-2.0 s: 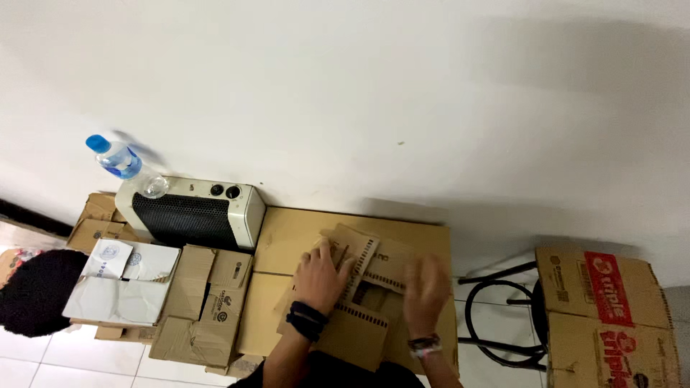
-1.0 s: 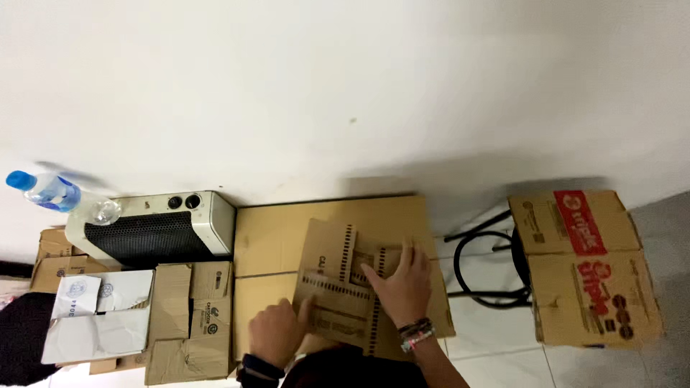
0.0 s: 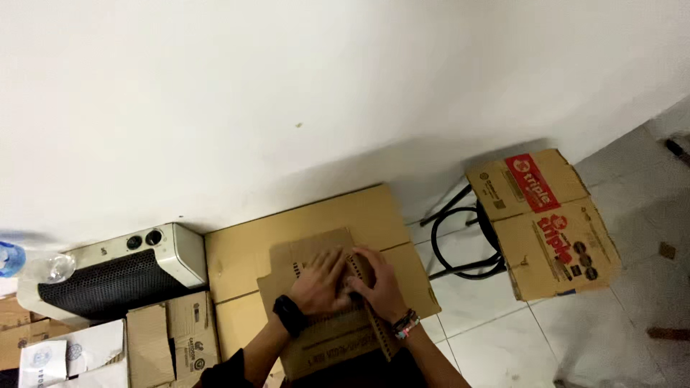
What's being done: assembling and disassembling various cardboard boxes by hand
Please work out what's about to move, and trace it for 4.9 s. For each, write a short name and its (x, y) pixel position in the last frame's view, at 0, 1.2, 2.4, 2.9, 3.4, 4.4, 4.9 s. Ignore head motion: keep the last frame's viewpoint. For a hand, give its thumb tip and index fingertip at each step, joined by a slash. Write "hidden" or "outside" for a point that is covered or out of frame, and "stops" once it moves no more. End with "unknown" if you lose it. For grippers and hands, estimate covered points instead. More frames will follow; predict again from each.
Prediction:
small brown cardboard box with dark blue label: (332, 302) (329, 298) (325, 290) (325, 275) (328, 294) (331, 288) (336, 288)
left hand: (354, 295)/(348, 255) (277, 266)/(271, 261) (289, 315)/(272, 288) (292, 311)/(273, 295) (319, 268)/(271, 257) (313, 257)/(280, 249) (328, 273)/(301, 244)
right hand: (348, 278)/(351, 252) (382, 273)/(367, 279) (360, 297)/(383, 245) (355, 258)/(366, 242) (317, 281)/(314, 241) (318, 252)/(312, 242) (346, 251)/(341, 245)

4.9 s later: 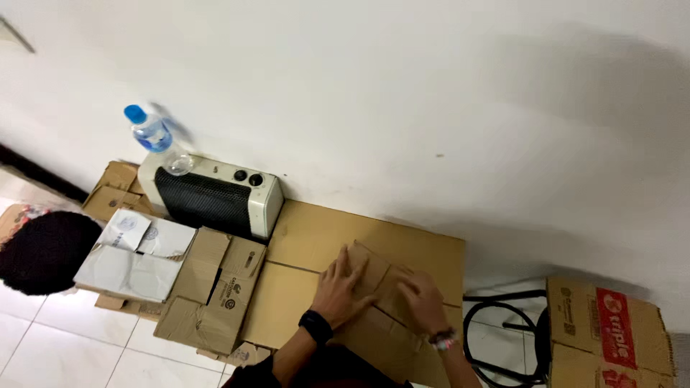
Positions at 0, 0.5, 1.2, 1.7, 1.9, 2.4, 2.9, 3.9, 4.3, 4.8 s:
small brown cardboard box with dark blue label: (375, 310) (389, 298) (393, 330) (391, 328) (395, 325) (400, 326) (376, 319) (146, 269) (139, 229) (111, 235)
left hand: (377, 293)/(366, 253) (360, 283)/(339, 268) (405, 323)/(423, 281) (406, 282)/(410, 271) (414, 288)/(413, 270) (380, 282)/(378, 254) (328, 300)/(316, 287) (80, 300)/(50, 296) (99, 242)/(72, 225) (329, 379)/(342, 357)
right hand: (401, 283)/(398, 275) (401, 282)/(431, 259) (418, 290)/(434, 276) (404, 312)/(428, 281) (399, 320)/(417, 291) (421, 353)/(437, 335) (447, 345)/(428, 345) (216, 300)/(226, 271) (178, 278)/(201, 253) (349, 211)/(344, 208)

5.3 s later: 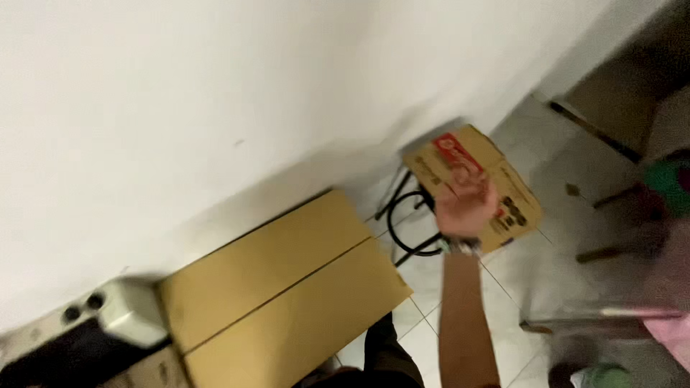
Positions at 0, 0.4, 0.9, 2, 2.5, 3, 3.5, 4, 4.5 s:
cardboard box with red triple label: (474, 185) (474, 185) (440, 153) (289, 298) (270, 325) (294, 281) (247, 301) (270, 330) (283, 333)
left hand: (406, 366)/(418, 357) (383, 211)/(382, 209) (359, 143)/(335, 132) (215, 374)/(211, 357) (174, 357)/(218, 335) (225, 343)/(201, 324) (241, 292)/(220, 268) (286, 292)/(229, 272) (251, 295)/(246, 278)
right hand: (483, 182)/(469, 180) (486, 257)/(493, 261) (463, 222)/(485, 233) (396, 261)/(385, 256) (402, 267)/(383, 259) (377, 271)/(380, 265) (350, 281)/(322, 245) (344, 324)/(326, 295) (341, 287)/(327, 274)

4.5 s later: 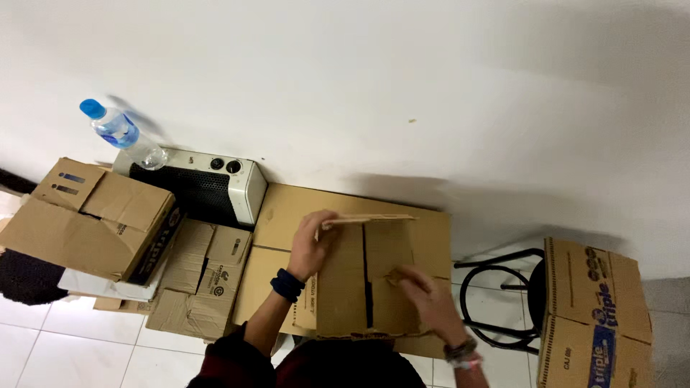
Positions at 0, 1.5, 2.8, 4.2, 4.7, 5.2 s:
cardboard box with red triple label: (364, 280) (361, 269) (357, 260) (342, 274) (355, 284) (355, 289)
left hand: (329, 234)/(336, 219) (367, 220)/(381, 211) (353, 240)/(353, 224) (302, 289)/(298, 241) (334, 312)/(312, 300) (369, 280)/(388, 251)
right hand: (404, 285)/(398, 266) (364, 234)/(396, 225) (352, 237)/(375, 214) (339, 297)/(384, 255) (362, 283)/(346, 241) (361, 279)/(402, 252)

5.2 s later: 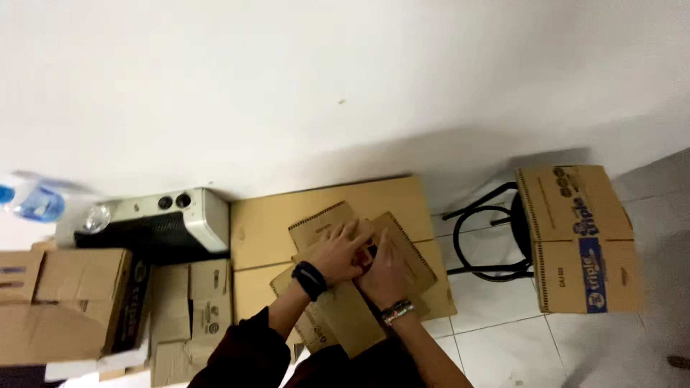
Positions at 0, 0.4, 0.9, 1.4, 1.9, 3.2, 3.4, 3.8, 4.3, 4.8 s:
cardboard box with red triple label: (350, 280) (355, 281) (358, 282) (359, 278) (353, 271) (365, 264) (338, 292) (350, 295) (339, 287) (340, 283)
left hand: (361, 268)/(371, 233) (342, 247)/(365, 233) (344, 240)/(345, 246) (337, 276)/(340, 250) (324, 273)/(308, 242) (301, 306)/(293, 308) (292, 302)/(293, 285) (317, 293)/(283, 249) (302, 287)/(285, 245) (318, 283)/(301, 242)
right hand: (353, 269)/(385, 230) (365, 266)/(376, 236) (383, 252)/(380, 233) (355, 266)/(371, 234) (373, 263)/(386, 247) (408, 285)/(402, 267) (399, 278)/(396, 271) (402, 335)/(392, 271) (346, 335)/(351, 294) (321, 264)/(313, 238)

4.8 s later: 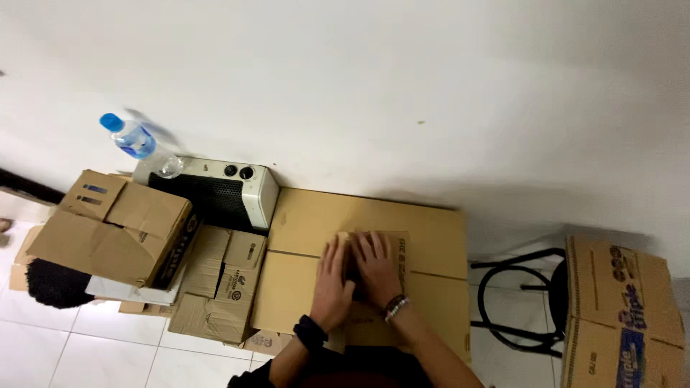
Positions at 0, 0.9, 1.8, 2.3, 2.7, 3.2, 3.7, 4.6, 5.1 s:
cardboard box with red triple label: (367, 289) (362, 280) (373, 271) (368, 300) (377, 300) (373, 301) (255, 274) (225, 248) hidden
left hand: (346, 283)/(342, 239) (334, 281)/(349, 270) (355, 310)/(344, 306) (371, 293)/(386, 251) (358, 261)/(346, 229) (338, 313)/(328, 286) (242, 320)/(217, 301) (291, 323)/(264, 334) (463, 291)/(451, 279)
right hand: (351, 266)/(352, 239) (357, 238)/(358, 231) (382, 271)/(430, 249) (398, 275)/(419, 251) (408, 294)/(433, 288) (412, 299)/(407, 296) (289, 254)/(291, 234) (324, 234)/(330, 219) (569, 375)/outside

